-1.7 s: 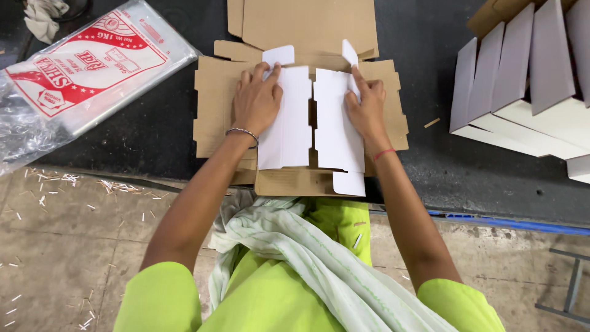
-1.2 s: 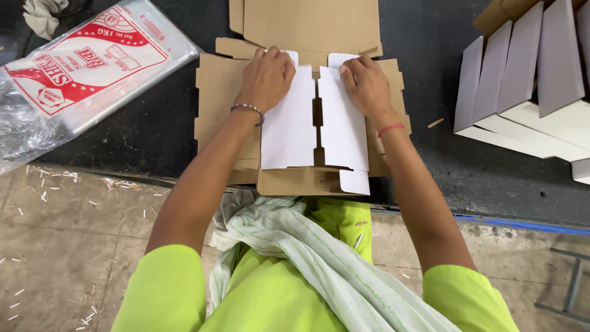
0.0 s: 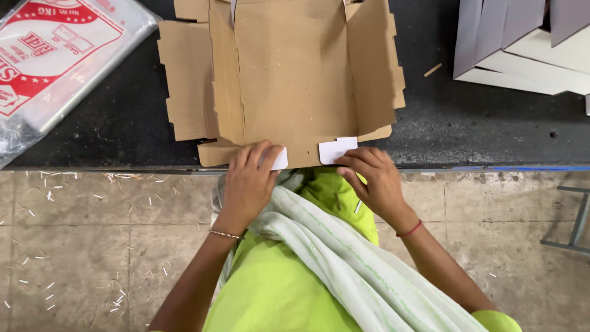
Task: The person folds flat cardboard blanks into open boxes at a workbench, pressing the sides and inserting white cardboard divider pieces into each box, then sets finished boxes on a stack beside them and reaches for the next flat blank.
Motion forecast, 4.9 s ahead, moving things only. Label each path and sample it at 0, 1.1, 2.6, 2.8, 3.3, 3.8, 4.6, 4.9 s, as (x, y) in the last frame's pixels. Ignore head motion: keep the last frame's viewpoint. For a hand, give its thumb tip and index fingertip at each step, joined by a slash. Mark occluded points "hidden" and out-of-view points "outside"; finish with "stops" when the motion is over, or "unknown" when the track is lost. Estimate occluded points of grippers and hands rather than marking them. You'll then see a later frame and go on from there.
brown and white cardboard box: (295, 78) (296, 56) (303, 60) (304, 55) (321, 30) (324, 30) (301, 41) (308, 40)
left hand: (280, 173)/(280, 146) outside (247, 51)/(212, 19) (244, 46)/(216, 19) (306, 136)/(303, 118) (325, 95)/(299, 78) (289, 99)/(289, 65) (265, 82)/(273, 84)
right hand: (339, 170)/(340, 161) (310, 129)/(309, 126) (284, 150)/(291, 138) (272, 142)/(279, 123) (350, 101)/(344, 87) (322, 96)/(335, 87) (411, 61)/(389, 29) (375, 88)/(372, 77)

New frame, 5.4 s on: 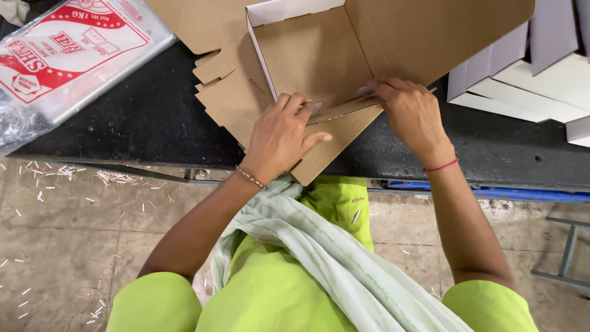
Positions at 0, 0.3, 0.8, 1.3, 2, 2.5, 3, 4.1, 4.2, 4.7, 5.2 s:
brown and white cardboard box: (323, 53) (322, 54) (321, 51) (322, 46) (319, 48) (319, 42) (320, 44) (323, 51) (334, 57) (336, 49) (378, 12)
stack of flat cardboard blanks: (235, 92) (235, 92) (235, 92) (235, 92) (235, 92) (235, 92) (235, 92) (235, 92) (235, 92) (265, 110) (294, 82)
left hand: (328, 140)/(311, 114) (324, 124)/(309, 122) (313, 91)/(304, 66) (333, 99)/(326, 84) (323, 105)/(326, 75) (323, 105)/(324, 78) (327, 106)/(326, 84) (345, 109)/(334, 82) (330, 97)/(317, 65) (250, 135)/(209, 113) (233, 88)/(190, 52)
right hand: (383, 104)/(373, 85) (380, 96)/(370, 93) (373, 85)/(356, 54) (361, 104)/(356, 70) (334, 43)/(352, 55) (324, 62)/(351, 67) (324, 60)/(352, 73) (356, 67)/(361, 82) (374, 52)/(374, 73) (308, 108)/(307, 100) (415, 57)/(418, 47)

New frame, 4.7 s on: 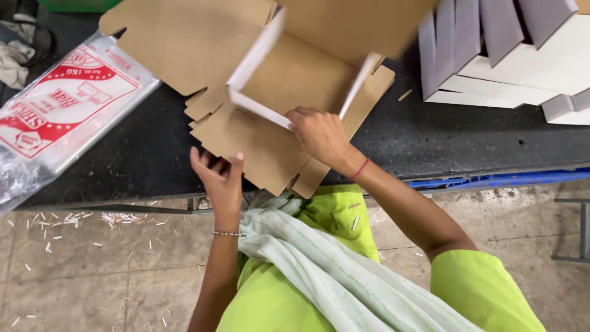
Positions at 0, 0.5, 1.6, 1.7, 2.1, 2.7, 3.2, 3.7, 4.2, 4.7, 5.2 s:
brown and white cardboard box: (309, 69) (333, 35) (405, 25) (422, 23) outside (552, 29) (552, 29) hidden hidden hidden hidden
brown and white cardboard box: hidden (263, 87) (263, 87) (263, 87) (263, 87) (270, 87) (269, 97) (292, 82) (292, 85) (295, 85) (284, 92)
stack of flat cardboard blanks: (254, 134) (276, 104) (264, 101) (264, 101) (264, 101) (272, 101) (273, 110) (296, 90) (294, 93) (263, 118) (232, 143)
small white cardboard scrap: hidden (354, 107) (332, 89) (351, 111) hidden hidden hidden hidden hidden hidden hidden
left hand: (241, 159)/(200, 144) (219, 117)/(175, 91) (319, 102)/(329, 99) (334, 122)/(343, 120) (410, 222)/(427, 186) (200, 135)/(177, 118) (196, 148)/(167, 134) (217, 129)/(201, 111) (209, 115)/(190, 102) (232, 132)/(232, 124) (300, 136)/(277, 107)
right hand: (292, 126)/(290, 119) (376, 68)/(377, 58) (437, 89)/(442, 70) (446, 84)/(453, 64) outside (523, 72)/(513, 52) (426, 149)/(443, 159) (386, 88)/(403, 70) (397, 96)/(401, 86) (381, 106)/(383, 97) (295, 126)/(305, 99)

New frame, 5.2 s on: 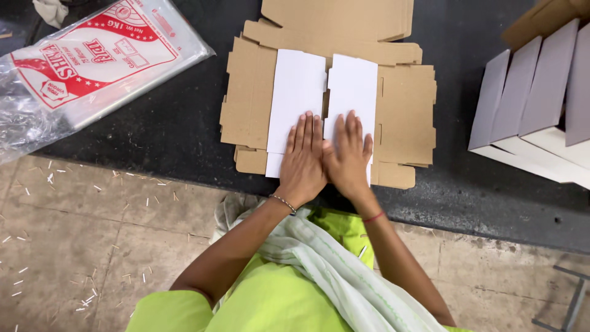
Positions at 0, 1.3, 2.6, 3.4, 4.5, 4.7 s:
brown and white cardboard box: (324, 101) (336, 103) (337, 104) (343, 116) stops
left hand: (330, 152)/(315, 117) (306, 79)/(302, 59) (268, 34)/(292, 48) (272, 47)/(287, 50) (322, 192)/(319, 164) (312, 187)/(309, 160)
right hand: (327, 141)/(345, 115) (374, 87)/(387, 61) (412, 82)/(404, 81) (366, 243)/(382, 219) (380, 195)/(387, 180) (360, 197)/(354, 177)

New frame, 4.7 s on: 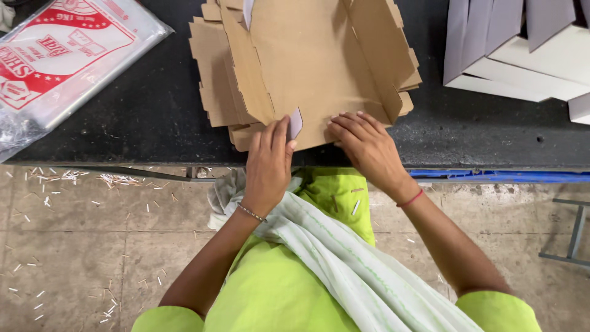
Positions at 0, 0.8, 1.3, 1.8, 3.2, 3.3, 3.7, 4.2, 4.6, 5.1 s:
brown and white cardboard box: (313, 66) (305, 51) (305, 53) (315, 59) (329, 32) (329, 34) (328, 32) (296, 54) (302, 60) (303, 50)
left hand: (293, 142)/(285, 115) outside (211, 5)/(236, 19) (262, 45)/(225, 16) (338, 88)/(314, 74) (338, 91)/(313, 78) (327, 90)/(312, 79) (304, 104)/(297, 79) (294, 131)/(288, 125) (284, 110)/(273, 114)
right hand: (342, 145)/(332, 125) (341, 113)/(329, 111) (343, 114)/(329, 113) (325, 127)/(302, 123) (337, 93)/(350, 81) (336, 92)/(350, 82) (326, 93)/(341, 87) (389, 55)/(369, 32) (383, 92)/(380, 91) (357, 99)/(341, 85)

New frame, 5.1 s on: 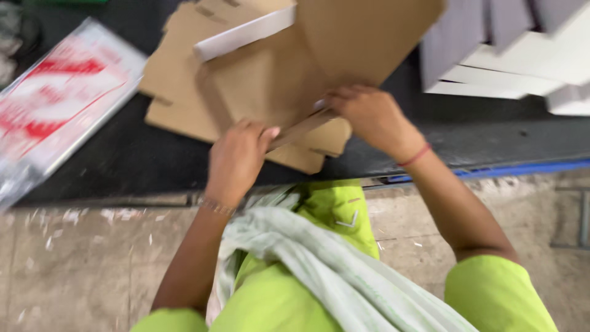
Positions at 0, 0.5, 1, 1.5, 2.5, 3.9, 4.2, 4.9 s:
brown and white cardboard box: (286, 74) (263, 59) (263, 50) (277, 69) (278, 70) hidden hidden hidden
stack of flat cardboard blanks: (180, 88) (180, 88) (180, 88) (180, 88) (180, 88) (276, 73) (276, 81) (277, 78)
left hand: (273, 131)/(263, 136) (247, 128)/(238, 116) (240, 109)/(238, 84) (279, 123)/(274, 125) (327, 139)/(316, 105) (274, 170)/(273, 168) (226, 151)/(201, 131) (234, 150)/(187, 132)
right hand: (342, 114)/(325, 102) (298, 103)/(300, 109) (284, 73)/(277, 69) (294, 129)/(296, 100) (334, 89)/(332, 76) unknown

